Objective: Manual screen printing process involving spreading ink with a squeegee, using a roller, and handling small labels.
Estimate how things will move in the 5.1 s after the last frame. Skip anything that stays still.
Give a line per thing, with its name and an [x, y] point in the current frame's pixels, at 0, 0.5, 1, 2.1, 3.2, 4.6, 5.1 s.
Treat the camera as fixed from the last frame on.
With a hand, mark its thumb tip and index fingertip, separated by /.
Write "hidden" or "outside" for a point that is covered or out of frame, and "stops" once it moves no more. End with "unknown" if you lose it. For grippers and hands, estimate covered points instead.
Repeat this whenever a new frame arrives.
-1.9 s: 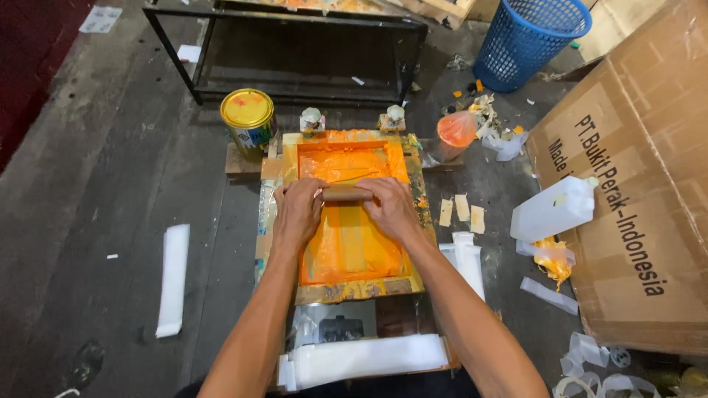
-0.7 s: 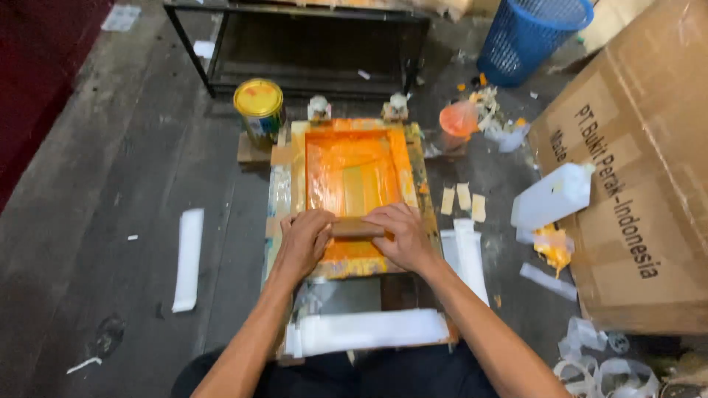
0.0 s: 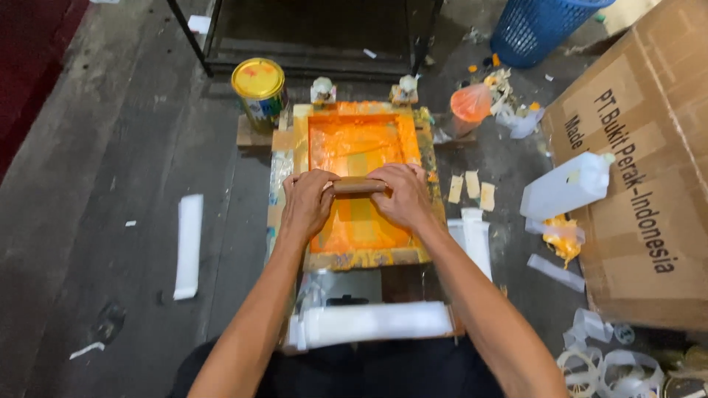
wooden squeegee: [357, 187] [364, 245] [360, 172] [366, 250] [363, 207] [361, 195] [367, 248]
left hand: [333, 189]/[339, 184] [336, 251]/[339, 249] [334, 178]/[338, 171] [336, 254]/[340, 249] [336, 209]/[337, 204] [333, 196]/[339, 193] [333, 256]/[337, 254]
right hand: [373, 191]/[368, 183] [384, 254]/[376, 242] [379, 180]/[371, 168] [383, 254]/[375, 245] [381, 211]/[371, 200] [379, 200]/[371, 188] [387, 256]/[378, 242]

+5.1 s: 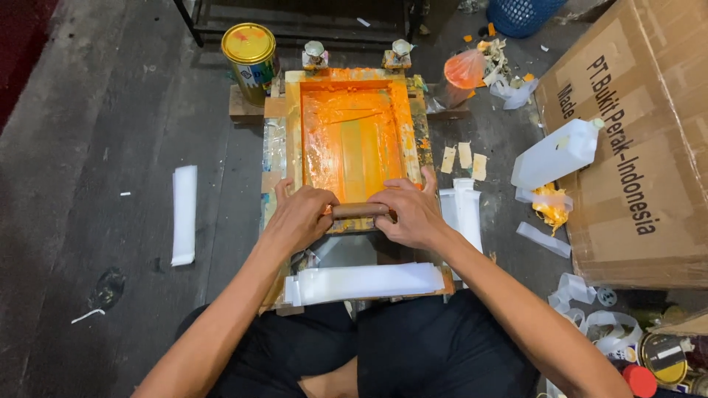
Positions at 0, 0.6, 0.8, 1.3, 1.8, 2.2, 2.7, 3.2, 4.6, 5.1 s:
wooden squeegee: [360, 210] [352, 90] [352, 95] [361, 189] [362, 176] [346, 77] [357, 152] [368, 215] [412, 178] [432, 105]
left hand: [326, 218]/[331, 216] [324, 131]/[330, 125] [326, 132]/[331, 128] [325, 203]/[328, 200] [328, 197]/[331, 193] [322, 129]/[329, 122] [330, 177]/[332, 173] [331, 216]/[336, 208] [321, 185]/[317, 172] [323, 238]/[303, 190]
right hand: [378, 217]/[370, 204] [371, 135]/[362, 122] [371, 138]/[362, 127] [375, 206]/[367, 194] [376, 201]/[365, 189] [367, 128]/[357, 116] [374, 179]/[364, 169] [378, 216]/[369, 204] [413, 191]/[422, 181] [409, 199]/[437, 181]

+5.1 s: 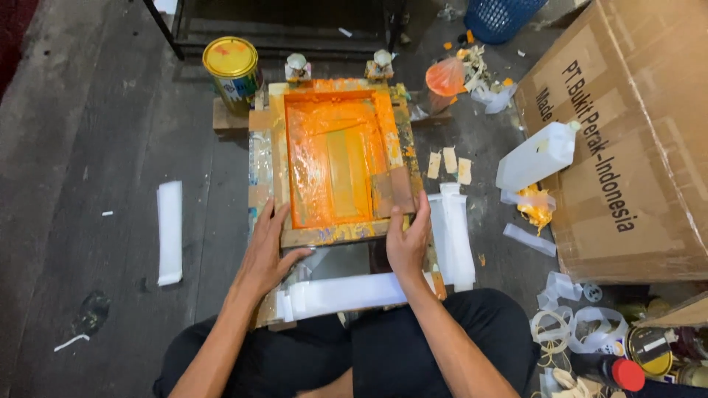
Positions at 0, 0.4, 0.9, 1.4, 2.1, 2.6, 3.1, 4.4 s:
wooden screen frame with orange ink: [340, 161] [336, 157] [339, 142] [340, 127] [337, 116] [339, 113] [338, 110] [341, 156]
translucent white plastic strip: hidden hidden [345, 214] [345, 214] [339, 199] [340, 204] [338, 201] [383, 291]
left hand: [312, 252]/[290, 204] [307, 242]/[280, 196] [299, 209]/[252, 159] [269, 185]/[248, 154] [263, 161]/[242, 133] [261, 153]/[241, 128] [258, 146]/[239, 123] [292, 246]/[270, 212]
right hand: [396, 210]/[423, 191] [408, 201]/[429, 182] [411, 189]/[439, 165] [419, 189]/[445, 171] [342, 247]/[343, 226] [344, 248]/[353, 232] [337, 250]/[348, 230] [432, 228]/[418, 246]

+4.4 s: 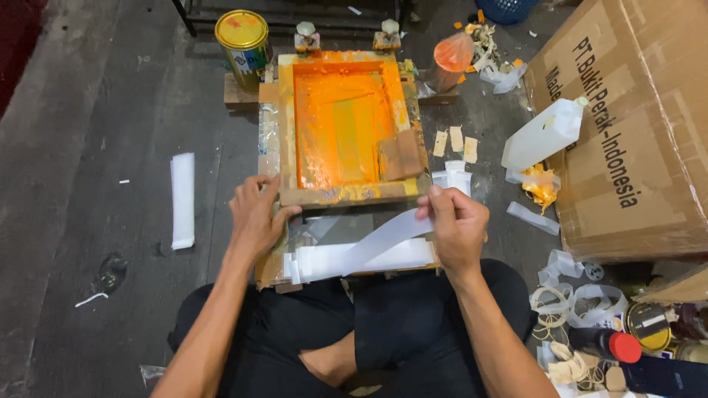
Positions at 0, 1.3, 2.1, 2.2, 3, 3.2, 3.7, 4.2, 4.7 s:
translucent white plastic strip: [385, 237] [183, 174] [181, 197] stops
translucent white plastic strip: hidden hidden hidden hidden [367, 255] [367, 255] [373, 245] [375, 223] [384, 194]
left hand: [300, 209]/[279, 177] [171, 200]/[170, 197] [174, 225]/[168, 221] [176, 227]/[171, 222] [287, 198]/[291, 194] [356, 255]/[357, 235] [361, 240]/[361, 237] [358, 232]/[361, 225] [363, 240]/[365, 233]
right hand: [434, 185]/[420, 203] [185, 205]/[188, 196] [188, 226]/[195, 223] [188, 228]/[195, 224] [312, 194]/[313, 185] [394, 206]/[394, 197] [418, 216]/[414, 209] [418, 198]/[413, 200] [392, 201]/[390, 194]

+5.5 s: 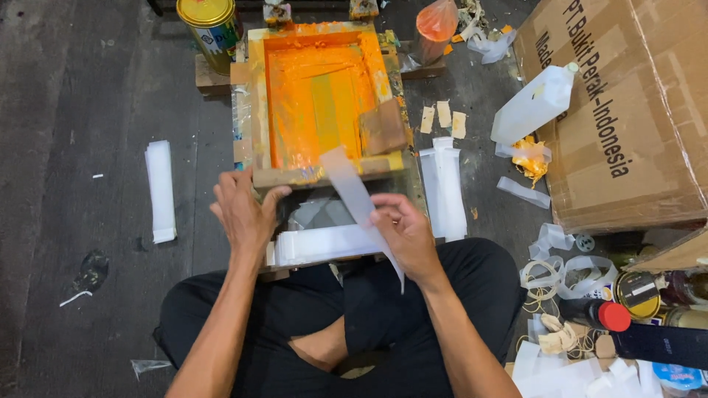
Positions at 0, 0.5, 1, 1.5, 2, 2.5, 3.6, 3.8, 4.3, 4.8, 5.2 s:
wooden screen frame with orange ink: [322, 104] [319, 60] [319, 54] stops
translucent white plastic strip: [361, 207] [353, 197] [341, 159] [334, 155] [332, 154] [331, 149] [327, 142] stops
left hand: [288, 187]/[257, 172] [257, 92]/[219, 91] [255, 83]/[218, 81] [252, 78]/[217, 76] stops
right hand: [375, 215]/[374, 198] [359, 191]/[358, 181] [346, 208]/[348, 189] [334, 214]/[343, 195] [332, 212]/[342, 193] [327, 212]/[338, 192] [328, 210]/[337, 188] stops

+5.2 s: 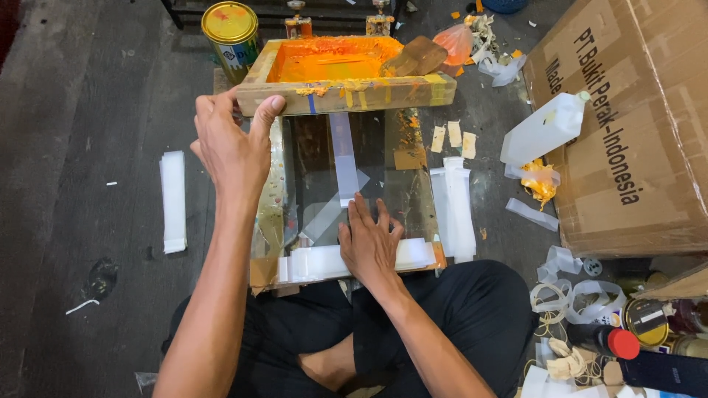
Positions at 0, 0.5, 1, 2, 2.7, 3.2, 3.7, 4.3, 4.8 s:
wooden screen frame with orange ink: [341, 73] [339, 73] [339, 73] [338, 76] [338, 74] [340, 90] [342, 122] [339, 89] [338, 88]
left hand: [283, 98]/[247, 95] [282, 98]/[246, 94] [282, 98]/[245, 93] [279, 102]/[244, 96] [280, 100]/[244, 95] [284, 128]/[247, 121] [301, 196]/[267, 180] [289, 137]/[249, 124] [288, 133]/[248, 120]
right hand: [344, 225]/[353, 203] [343, 224]/[352, 204] [343, 225]/[353, 202] [343, 227]/[352, 204] [342, 226]/[352, 204] [355, 235]/[350, 229] [366, 233]/[362, 225] [341, 232]/[350, 209] [343, 233]/[350, 210]

